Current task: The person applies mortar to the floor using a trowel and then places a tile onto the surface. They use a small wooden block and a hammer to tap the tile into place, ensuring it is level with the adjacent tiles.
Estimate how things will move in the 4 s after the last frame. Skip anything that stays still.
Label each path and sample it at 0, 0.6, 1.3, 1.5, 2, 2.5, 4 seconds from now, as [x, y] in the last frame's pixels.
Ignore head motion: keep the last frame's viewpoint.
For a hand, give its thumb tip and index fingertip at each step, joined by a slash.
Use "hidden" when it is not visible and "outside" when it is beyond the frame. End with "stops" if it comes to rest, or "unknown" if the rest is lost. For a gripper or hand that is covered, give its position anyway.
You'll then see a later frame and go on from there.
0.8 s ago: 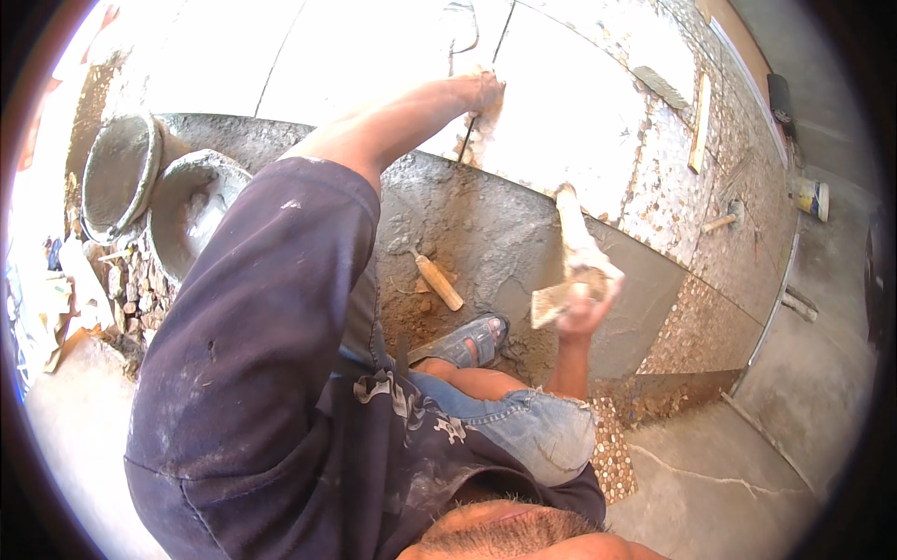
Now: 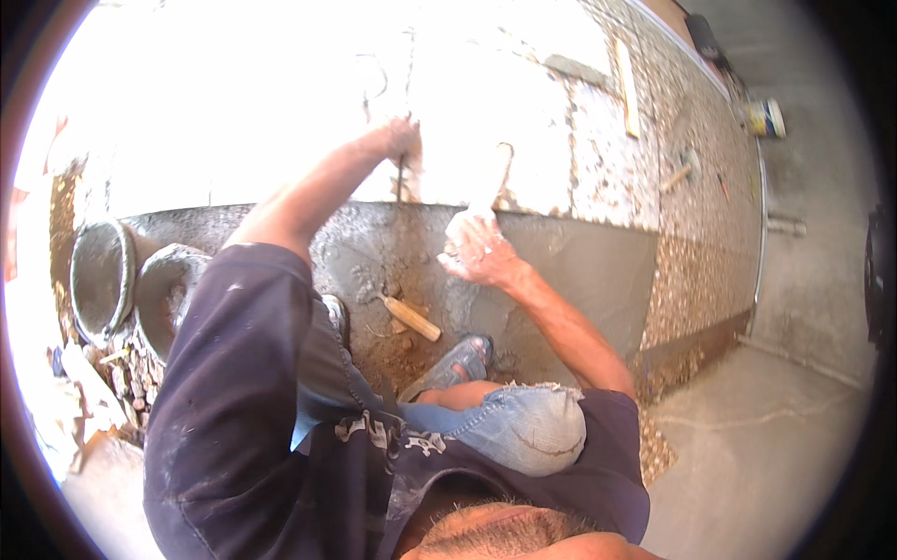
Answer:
wooden-handled hammer: [491, 196] [473, 115] stops
pointed trowel with wooden handle: [385, 298] [385, 298] [384, 287] [390, 290] [455, 299] [617, 379] [637, 372]
left hand: [411, 165]/[414, 148] [419, 143]/[422, 126] [395, 160]/[402, 127] [381, 155]/[405, 110] [368, 149]/[395, 106] [367, 148]/[395, 106] [360, 144]/[390, 102]
right hand: [441, 258]/[450, 232] [451, 173]/[450, 140] [400, 315]/[394, 300] [390, 309]/[392, 299] [436, 335]/[445, 319] [589, 387]/[595, 391] [633, 377]/[626, 372]

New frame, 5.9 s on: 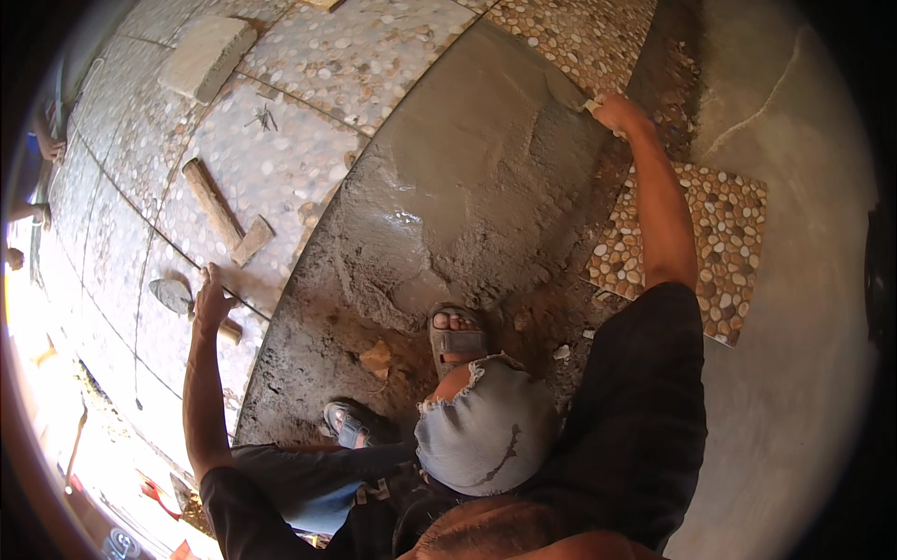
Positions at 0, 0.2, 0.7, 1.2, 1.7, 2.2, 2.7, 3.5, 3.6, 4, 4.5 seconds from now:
pointed trowel with wooden handle: [579, 102] [601, 125] [613, 156] [544, 84] [531, 76] [521, 137] [534, 134] [549, 160] [539, 166] [543, 124] [570, 160]
right hand: [600, 112]/[606, 100] [624, 139]/[632, 126] [625, 174]/[635, 166] [567, 98]/[573, 88] [555, 86]/[559, 77] [550, 141]/[548, 125] [565, 140]/[565, 126] [576, 165]/[575, 159] [572, 182]/[570, 169] [568, 132]/[571, 128] [590, 172]/[589, 168]

